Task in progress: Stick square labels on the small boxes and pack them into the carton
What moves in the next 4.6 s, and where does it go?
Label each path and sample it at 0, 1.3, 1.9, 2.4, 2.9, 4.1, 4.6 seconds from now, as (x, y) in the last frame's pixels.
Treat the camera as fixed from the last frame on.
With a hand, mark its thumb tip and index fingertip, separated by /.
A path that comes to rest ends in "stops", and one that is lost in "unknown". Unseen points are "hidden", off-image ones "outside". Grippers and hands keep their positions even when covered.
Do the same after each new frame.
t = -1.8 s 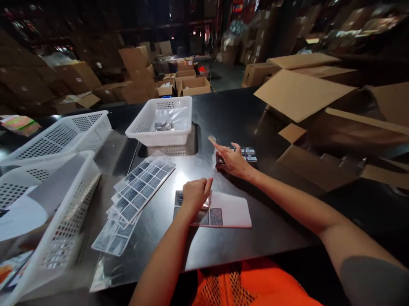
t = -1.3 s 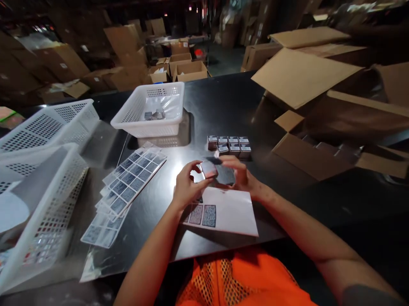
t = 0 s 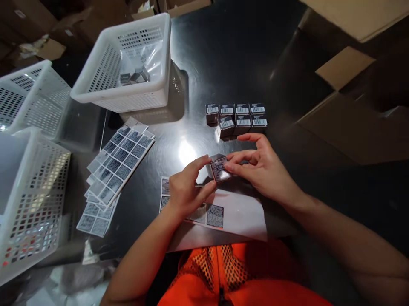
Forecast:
small dark box: (219, 169) (216, 168) (199, 152) (188, 149) (184, 147) (207, 169) (214, 174)
white label backing sheet: (217, 210) (217, 210) (209, 203) (205, 197) (198, 191) (243, 239) (243, 239)
square printed label: (220, 170) (216, 167) (199, 152) (188, 147) (184, 145) hidden hidden
square printed label: (215, 216) (215, 216) (215, 216) (215, 216) (205, 192) (233, 174) (225, 179)
left hand: (215, 178)/(208, 160) (215, 178)/(205, 159) (195, 163)/(182, 150) (192, 156)/(175, 144) (188, 154)/(172, 144) (205, 184)/(201, 157) (213, 187)/(210, 162)
right hand: (223, 163)/(237, 141) (231, 151)/(245, 136) (213, 210)/(210, 183) (213, 184)/(208, 175) (208, 196)/(200, 180) (234, 162)/(237, 136) (225, 171)/(236, 141)

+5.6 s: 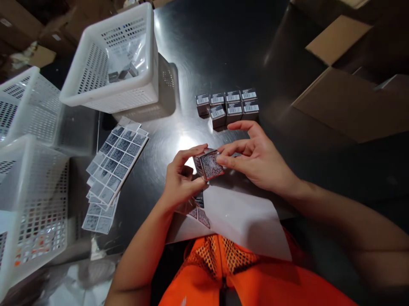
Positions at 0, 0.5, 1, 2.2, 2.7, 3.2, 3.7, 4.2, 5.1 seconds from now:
small dark box: (208, 165) (208, 169) (201, 163) (220, 170) outside hidden hidden hidden hidden
small dark box: (218, 116) (218, 116) (218, 116) (218, 116) (218, 116) (218, 116) (218, 116) (218, 116) (205, 142)
white label backing sheet: (233, 219) (233, 219) (233, 219) (233, 219) (233, 219) (233, 219) (202, 193) (202, 191) (235, 235)
square printed label: (212, 165) (212, 171) (202, 165) (217, 176) hidden hidden hidden hidden hidden
square printed label: hidden hidden hidden hidden hidden hidden hidden (191, 191) (220, 159)
left hand: (207, 177)/(202, 154) (211, 183)/(206, 158) (200, 171)/(199, 147) (212, 180)/(201, 151) (202, 173)/(197, 158) (187, 161)/(188, 149) (165, 148)/(171, 145) (173, 148)/(174, 148) (203, 166)/(194, 143)
right hand: (214, 158)/(228, 131) (215, 168)/(227, 133) (204, 170)/(210, 141) (217, 173)/(210, 137) outside (363, 56)/(352, 60) (189, 169)/(182, 153) (193, 179)/(192, 183) (207, 167)/(206, 154)

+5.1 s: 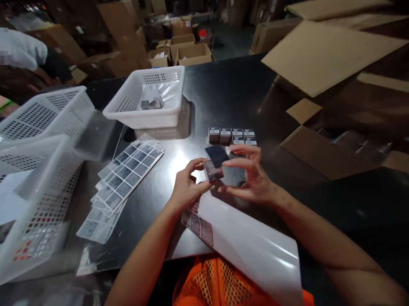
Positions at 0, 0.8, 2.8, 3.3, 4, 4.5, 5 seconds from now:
small dark box: (215, 162) (221, 183) (195, 162) (212, 175) (217, 185) stops
white label backing sheet: (240, 242) (240, 242) (220, 193) (233, 232) stops
square printed label: (233, 173) (228, 181) (197, 159) hidden hidden hidden hidden
square printed label: (206, 232) (206, 232) (204, 204) (236, 173) (233, 182) stops
left hand: (215, 181)/(207, 162) (220, 190)/(218, 170) (198, 168)/(190, 157) (218, 184)/(209, 163) (224, 191)/(216, 171) (222, 192)/(215, 172) (225, 194)/(219, 172)
right hand: (222, 179)/(224, 167) (231, 177)/(234, 162) (215, 200)/(215, 204) (240, 167)/(243, 150) (237, 175)/(239, 156) (237, 177)/(240, 157) (234, 176)/(244, 156)

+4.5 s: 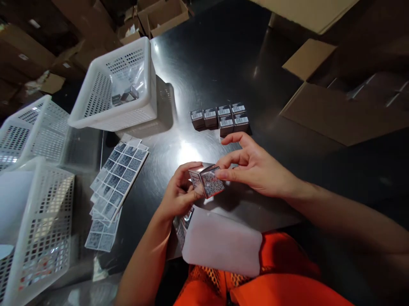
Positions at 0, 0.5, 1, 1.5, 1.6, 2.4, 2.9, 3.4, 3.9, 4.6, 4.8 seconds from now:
small dark box: (205, 181) (206, 180) (203, 178) outside outside hidden hidden hidden hidden hidden hidden
white label backing sheet: (217, 241) (217, 241) (217, 241) (217, 241) (217, 241) (217, 241) (217, 241) (217, 241) (203, 190) (212, 184) (214, 198)
square printed label: (213, 182) (214, 180) (203, 182) hidden hidden hidden hidden hidden hidden hidden hidden
square printed label: hidden hidden hidden hidden hidden hidden hidden hidden (180, 189) (190, 160) (183, 74)
left hand: (208, 190)/(199, 167) (210, 193)/(201, 168) (201, 187)/(199, 168) (194, 176)/(191, 156) (196, 177)/(194, 158) (190, 171)/(190, 154) (186, 166)/(184, 158) (179, 165)/(177, 157) (160, 159)/(166, 152) (166, 158)/(170, 157) (178, 161)/(180, 161)
right hand: (214, 176)/(222, 146) (212, 176)/(226, 144) (198, 194)/(196, 160) outside outside outside/(390, 64) unknown

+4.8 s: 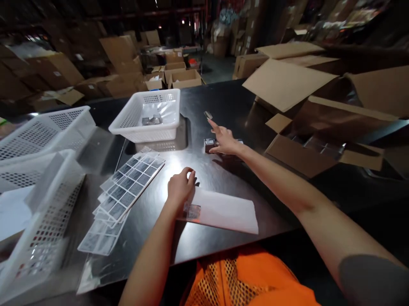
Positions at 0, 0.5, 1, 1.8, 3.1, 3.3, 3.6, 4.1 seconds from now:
small dark box: (209, 145) (202, 165) (211, 181) (215, 184) (191, 168) (191, 171) (191, 167) (208, 185)
white label backing sheet: (217, 210) (239, 229) (239, 229) (239, 229) (228, 191) (229, 192) (250, 223) (250, 223)
square printed label: (208, 116) (216, 174) (221, 175) (218, 178) (193, 166) (193, 168) (191, 164) hidden
square printed label: (195, 212) (195, 212) (195, 212) (195, 212) (202, 196) (201, 197) (216, 210) (220, 178)
left hand: (192, 172)/(193, 173) (207, 179)/(198, 163) (213, 184)/(207, 170) (214, 186)/(210, 171) (197, 175)/(185, 165) (198, 174)/(187, 165) (201, 170)/(190, 166) (212, 192)/(208, 173)
right hand: (211, 150)/(206, 123) (208, 179)/(206, 165) (224, 169)/(227, 156) (220, 171)/(226, 159) (210, 194)/(206, 195) (210, 198)/(207, 203) (226, 201)/(227, 204) (224, 174)/(225, 157)

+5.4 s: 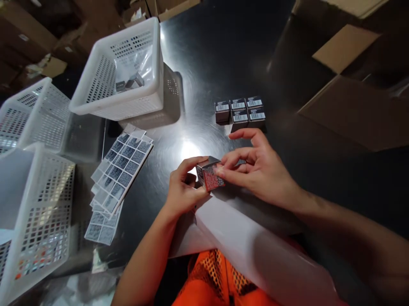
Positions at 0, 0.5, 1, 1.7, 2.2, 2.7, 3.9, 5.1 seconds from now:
small dark box: (209, 173) (243, 190) hidden hidden hidden hidden hidden hidden
small dark box: (222, 111) (222, 111) (222, 111) (222, 111) (222, 111) (221, 107) (211, 168) (211, 166)
white label backing sheet: (259, 251) (259, 251) (259, 251) (230, 184) (241, 168) (204, 232) (211, 258) (211, 258)
square printed label: (213, 177) (243, 201) hidden hidden hidden hidden hidden hidden
square printed label: hidden hidden hidden (195, 176) (205, 197) (207, 57) (219, 169) (210, 167)
left hand: (214, 185)/(207, 161) (222, 195)/(201, 155) (190, 163)/(181, 149) (188, 164)/(185, 152) (193, 169)/(190, 153) (178, 162)/(183, 172) (209, 182)/(207, 158) (205, 179)/(201, 156)
right hand: (216, 173)/(229, 140) (250, 194)/(235, 152) (396, 81)/(381, 81) (200, 173)/(195, 161) (195, 190)/(195, 189) (218, 112)/(199, 63) (220, 167)/(225, 133) (218, 162)/(237, 134)

